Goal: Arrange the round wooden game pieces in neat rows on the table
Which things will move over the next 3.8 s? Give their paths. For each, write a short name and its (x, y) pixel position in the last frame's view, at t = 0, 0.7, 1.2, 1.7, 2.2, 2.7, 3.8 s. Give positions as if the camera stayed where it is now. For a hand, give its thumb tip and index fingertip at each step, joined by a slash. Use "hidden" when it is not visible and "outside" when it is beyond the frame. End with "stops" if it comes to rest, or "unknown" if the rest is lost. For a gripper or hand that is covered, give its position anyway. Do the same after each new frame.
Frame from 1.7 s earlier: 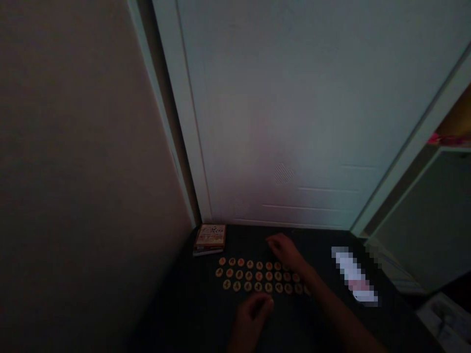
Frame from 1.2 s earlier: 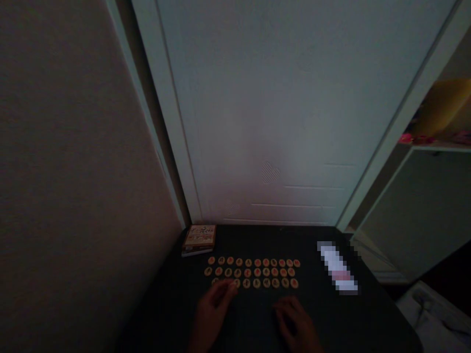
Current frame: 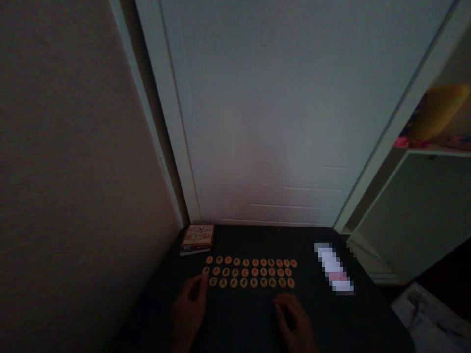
left hand: (208, 278)/(206, 277) (260, 299)/(260, 299) (256, 301)/(260, 294) (260, 302)/(260, 297) (258, 297)/(257, 301) (258, 301)/(259, 297) (257, 298)/(259, 297)
right hand: (277, 309)/(273, 305) (264, 302)/(256, 299) (259, 301)/(256, 299) (259, 298)/(258, 299) (256, 302)/(256, 299) stops

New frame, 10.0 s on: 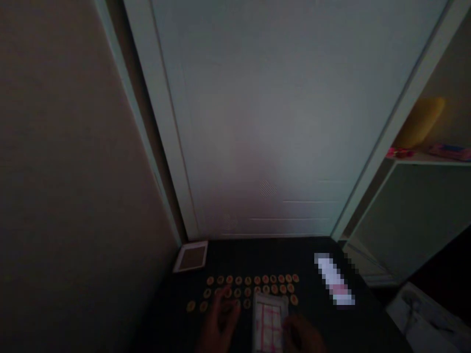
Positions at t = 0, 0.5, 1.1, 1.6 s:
white box tray with red-lined sheet: (269, 323) (263, 346) (266, 344) (267, 341)
left hand: (232, 301)/(227, 286) (245, 348)/(244, 322) outside/(254, 326) outside/(254, 338)

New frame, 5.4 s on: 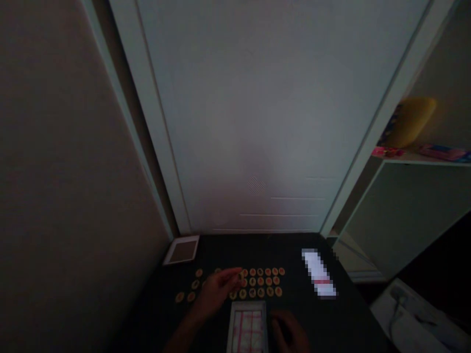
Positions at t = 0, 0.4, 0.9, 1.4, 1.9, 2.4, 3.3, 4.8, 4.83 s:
round wooden game piece: (240, 274) (258, 307) (246, 309) (237, 310) stops
round wooden game piece: (203, 296) (203, 296) (203, 296) (203, 296) (203, 296) (203, 296) hidden (237, 320) (237, 320)
left hand: (240, 278)/(243, 272) (258, 311)/(260, 306) (231, 325)/(234, 307) (231, 328)/(234, 307) (231, 328)/(235, 307) (230, 318)/(231, 304) (201, 300)/(202, 291) (235, 330)/(241, 322) (235, 331)/(241, 320)

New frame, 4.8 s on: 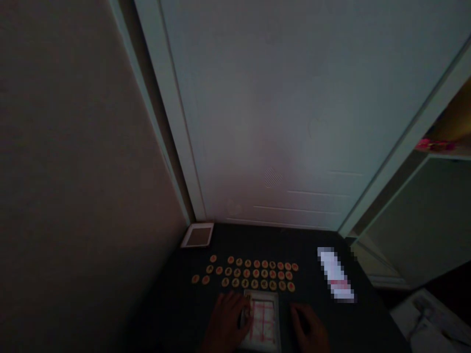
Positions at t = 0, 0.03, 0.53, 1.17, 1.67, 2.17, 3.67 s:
round wooden game piece: (249, 297) (249, 297) (249, 297) (249, 297) (242, 301) (228, 312) (229, 311)
round wooden game piece: (248, 308) (248, 308) (249, 307) (246, 306) (239, 311) (224, 321) hidden
round wooden game piece: (245, 283) (245, 283) (245, 283) (245, 283) (240, 285) (242, 288) (241, 300)
white box tray with red-lined sheet: (261, 320) (261, 320) (261, 320) (260, 319) (254, 324) (238, 332) (239, 331)
left hand: (246, 317)/(252, 310) (246, 317)/(252, 309) (247, 313)/(253, 304) (238, 313)/(246, 293) (233, 331)/(241, 308) (213, 340)/(223, 315) (225, 326)/(226, 304)
right hand: (293, 313)/(291, 310) (293, 313)/(290, 310) (293, 314)/(290, 311) (266, 291)/(264, 290) (249, 283)/(243, 285) (247, 290)/(243, 290) (248, 307)/(241, 305)

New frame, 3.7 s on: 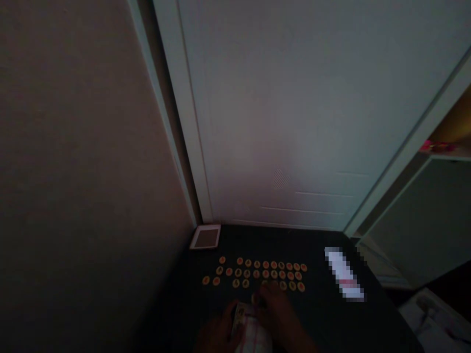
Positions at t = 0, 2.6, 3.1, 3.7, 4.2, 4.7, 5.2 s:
round wooden game piece: (241, 311) (257, 302) stops
round wooden game piece: (255, 299) (266, 303) stops
white box tray with red-lined sheet: (252, 331) (271, 321) (271, 321) (271, 321) (272, 324) (268, 325) (268, 325)
left hand: (238, 326)/(238, 304) (247, 291)/(248, 286) (245, 291)/(247, 287) (244, 288)/(245, 285) (259, 316)/(254, 295) (258, 315)/(257, 297) (258, 314)/(258, 298)
right hand: (261, 307)/(254, 304) (288, 311)/(284, 299) (268, 283)/(266, 284) (267, 284)/(264, 281) (269, 286)/(266, 282) (274, 319)/(263, 309) (275, 325)/(264, 308)

